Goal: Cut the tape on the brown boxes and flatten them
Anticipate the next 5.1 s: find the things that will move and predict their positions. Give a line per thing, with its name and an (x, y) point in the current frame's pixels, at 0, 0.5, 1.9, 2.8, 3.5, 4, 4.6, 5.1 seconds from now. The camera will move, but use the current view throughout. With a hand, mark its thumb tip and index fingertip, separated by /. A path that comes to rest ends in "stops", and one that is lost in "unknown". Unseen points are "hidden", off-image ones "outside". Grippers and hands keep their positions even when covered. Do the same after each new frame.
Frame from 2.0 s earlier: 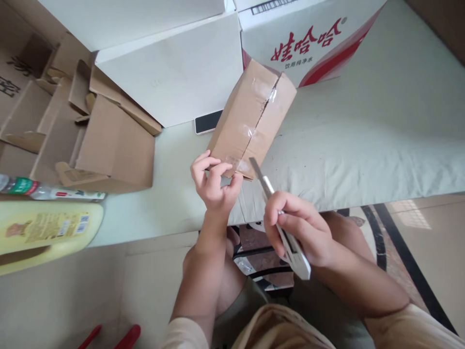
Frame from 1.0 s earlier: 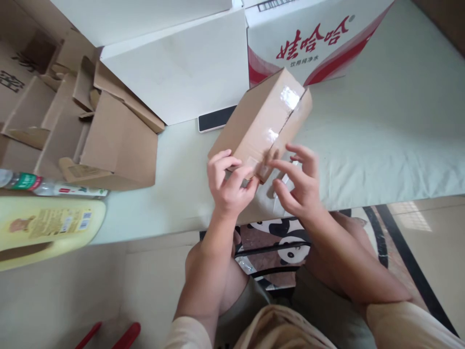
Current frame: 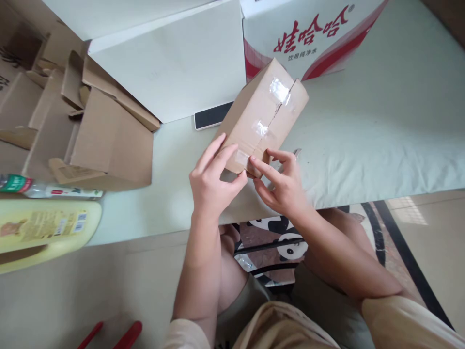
brown cardboard box with clear tape: (262, 118) (262, 117) (263, 119) (261, 119) (260, 121) (267, 129) (267, 129) (264, 121)
white utility knife: (296, 153) (296, 153) (321, 204) (301, 207) (300, 205) (285, 220) (266, 226) (295, 257)
left hand: (236, 168)/(237, 147) (243, 168)/(237, 145) (252, 169)/(240, 152) (254, 170)/(241, 153) (254, 174)/(249, 150) (253, 167)/(249, 145) (251, 165)/(244, 145) (226, 161)/(222, 141)
right hand: (257, 177)/(246, 160) (263, 175)/(250, 157) (286, 171)/(273, 173) (268, 180)/(261, 182) (271, 178)/(270, 183) (265, 190)/(263, 194) (256, 196)/(254, 198) (269, 221)/(269, 229)

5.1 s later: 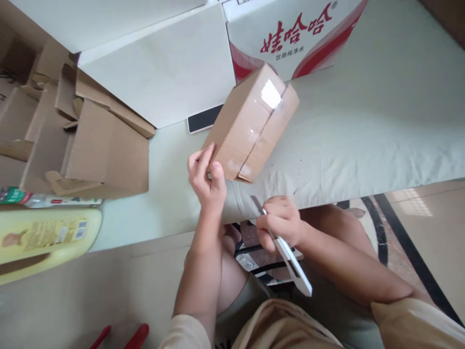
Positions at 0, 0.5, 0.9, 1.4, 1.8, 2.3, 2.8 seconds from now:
brown cardboard box with clear tape: (251, 123) (236, 113) (235, 120) (228, 122) (224, 124) (247, 130) (246, 130)
white utility knife: (287, 256) (268, 199) (264, 205) (277, 179) (259, 188) stops
left hand: (215, 165)/(213, 145) (239, 188)/(209, 152) (228, 176)/(202, 154) unknown
right hand: (260, 222)/(260, 230) (246, 189)/(254, 172) (248, 193)/(248, 187) (271, 172)/(267, 162) (266, 170)/(265, 148) (276, 162)/(274, 150) (266, 164)/(277, 152)

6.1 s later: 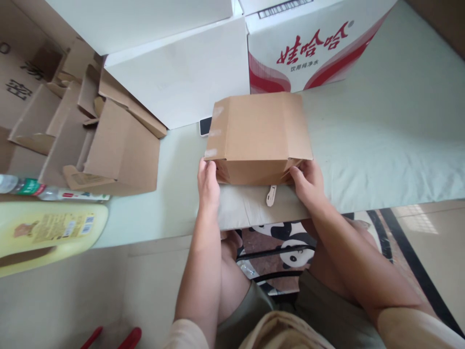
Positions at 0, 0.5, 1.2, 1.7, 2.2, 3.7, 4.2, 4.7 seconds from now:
brown cardboard box with clear tape: (258, 138) (258, 138) (258, 137) (258, 138) (258, 137) (259, 175) (255, 174) (234, 144)

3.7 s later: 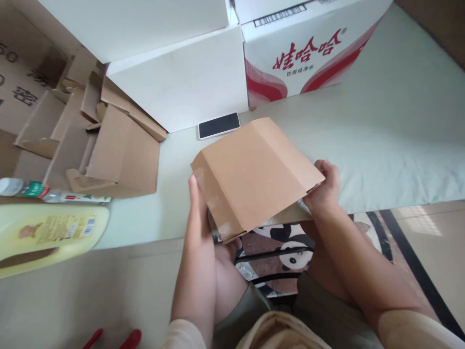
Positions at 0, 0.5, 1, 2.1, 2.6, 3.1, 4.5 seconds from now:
brown cardboard box with clear tape: (256, 177) (252, 177) (231, 147) hidden (252, 245) (226, 154) hidden
right hand: (320, 159)/(323, 179) (321, 161)/(329, 180) (302, 158)/(295, 152) unknown

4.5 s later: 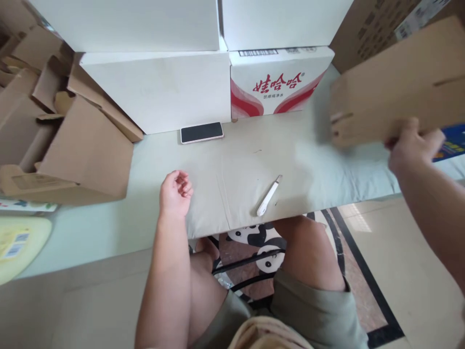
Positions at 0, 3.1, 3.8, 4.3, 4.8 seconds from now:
brown cardboard box with clear tape: hidden (148, 192) (193, 189) (192, 194) (190, 185)
left hand: (180, 171)/(182, 176) (43, 231)/(66, 216) (127, 196)/(157, 186) (135, 183)/(146, 173) (128, 182)/(135, 175)

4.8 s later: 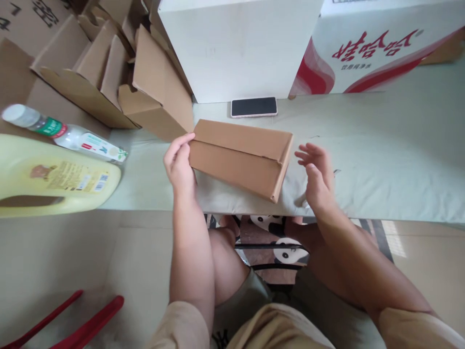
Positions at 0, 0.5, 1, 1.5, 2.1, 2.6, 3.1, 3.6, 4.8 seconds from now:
brown cardboard box with clear tape: (240, 158) (264, 130) (269, 124) (265, 129) (273, 141) stops
left hand: (188, 142)/(193, 137) (211, 146)/(215, 148) (225, 141)/(236, 153) (234, 148)/(246, 165) unknown
right hand: (304, 165)/(299, 149) (297, 180)/(286, 154) (292, 181)/(300, 143) (304, 176)/(301, 146) (310, 178)/(301, 149) (303, 179)/(295, 150) stops

